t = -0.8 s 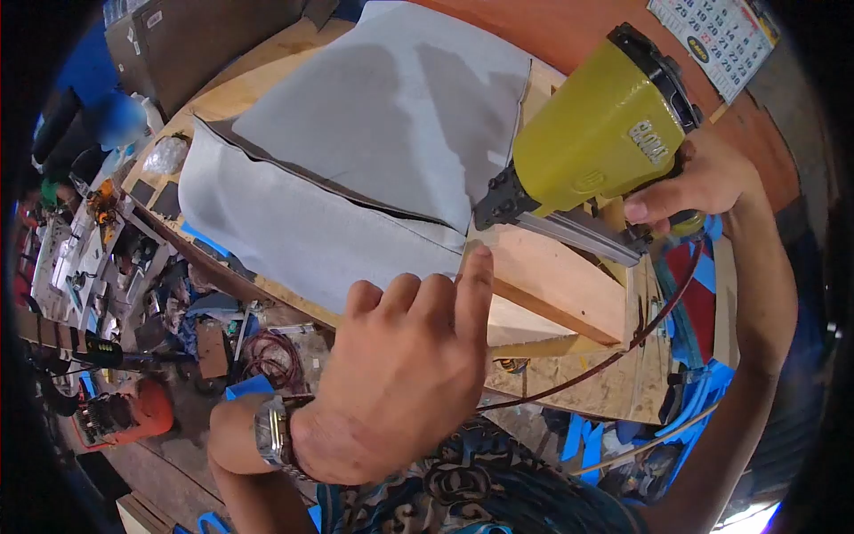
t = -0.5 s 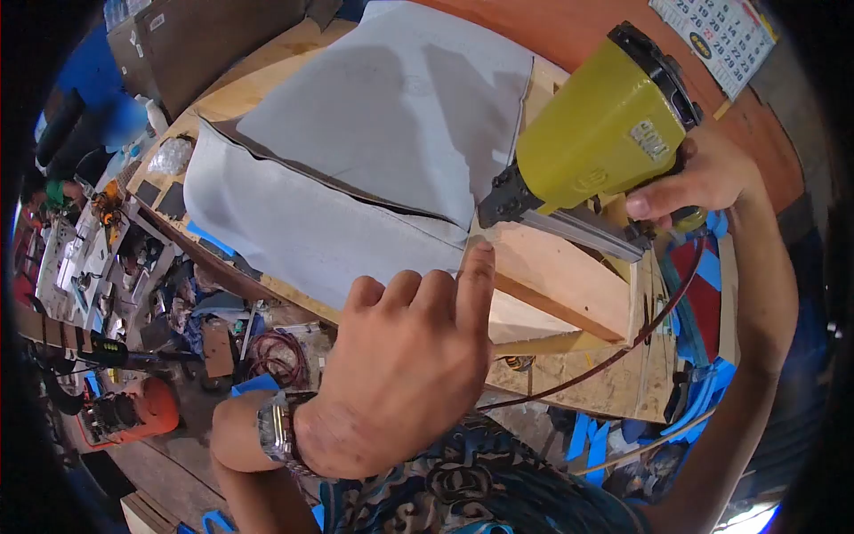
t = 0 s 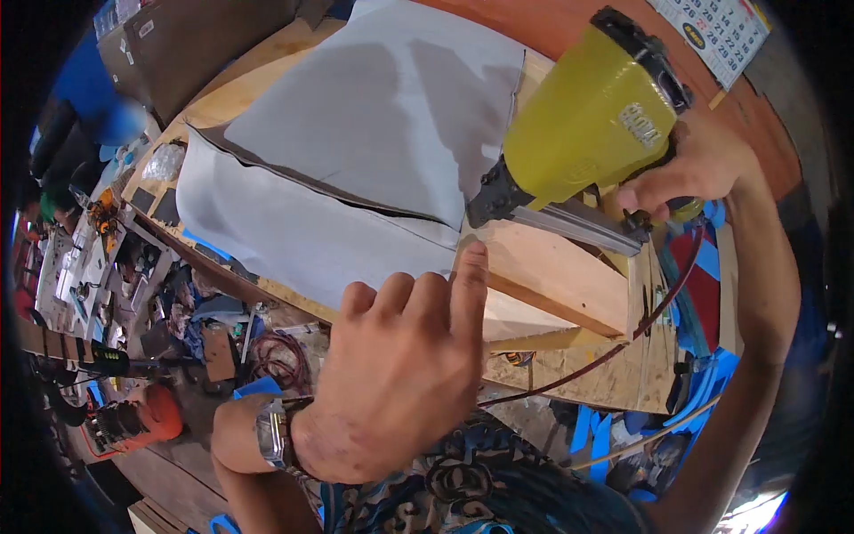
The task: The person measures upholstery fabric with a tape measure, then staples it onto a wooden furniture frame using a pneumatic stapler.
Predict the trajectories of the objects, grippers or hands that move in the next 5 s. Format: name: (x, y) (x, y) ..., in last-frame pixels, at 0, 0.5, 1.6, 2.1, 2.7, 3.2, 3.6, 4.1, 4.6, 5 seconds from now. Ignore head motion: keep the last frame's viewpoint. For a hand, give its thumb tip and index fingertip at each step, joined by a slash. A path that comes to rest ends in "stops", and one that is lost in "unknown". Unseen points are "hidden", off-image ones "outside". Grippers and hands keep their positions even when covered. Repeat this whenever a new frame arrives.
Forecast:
yellow-green pneumatic stapler: (587, 127) (603, 141) (600, 124) (594, 149) (643, 308) (608, 335) (635, 348) (567, 440) (536, 458) (440, 404)
tan cardboard tack strip: (468, 238) (458, 266) (460, 265) (458, 266) (412, 261) (384, 264) (443, 269) (462, 284) (457, 257) (450, 252)
left hand: (441, 327)/(473, 242) (436, 338)/(462, 273) (434, 333)/(461, 277) (439, 332)/(460, 272) (408, 321)/(406, 329) (392, 355)/(402, 369) (403, 343)/(408, 351) (389, 346)/(394, 352) (388, 323)/(394, 334) (387, 323)/(392, 336)
right hand: (619, 204)/(617, 175) (633, 225)/(627, 200) (645, 212)/(636, 182) (628, 239)/(622, 206) (636, 327)/(652, 306) (598, 350)/(618, 336) (613, 372)/(619, 369) (543, 451)/(550, 452) (526, 457)/(546, 439) (429, 425)/(465, 396)

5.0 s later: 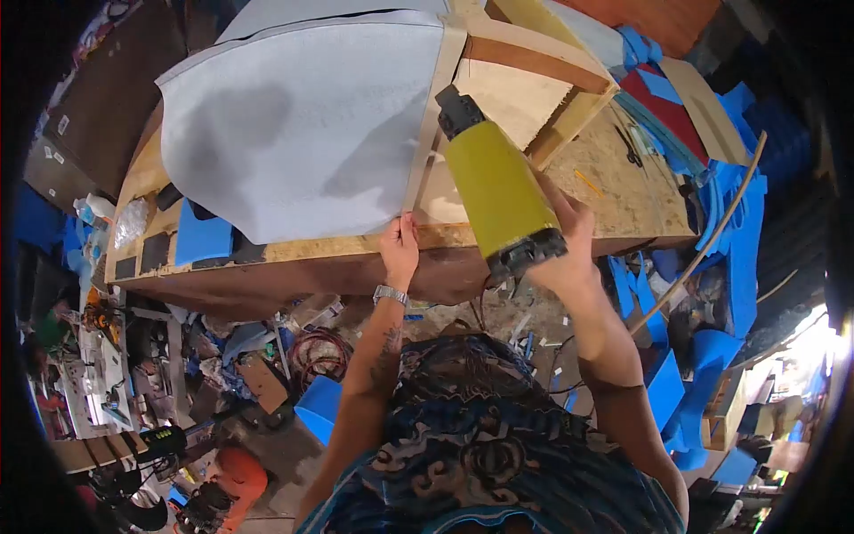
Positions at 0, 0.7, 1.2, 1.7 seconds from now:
yellow-green pneumatic stapler: (498, 187) (474, 168) (485, 138) (481, 156)
tan cardboard tack strip: (431, 123) (423, 127) (421, 138) (421, 141)
right hand: (499, 225)/(515, 157) (485, 203)/(506, 144) (485, 182)/(515, 117) (484, 195)/(510, 133)

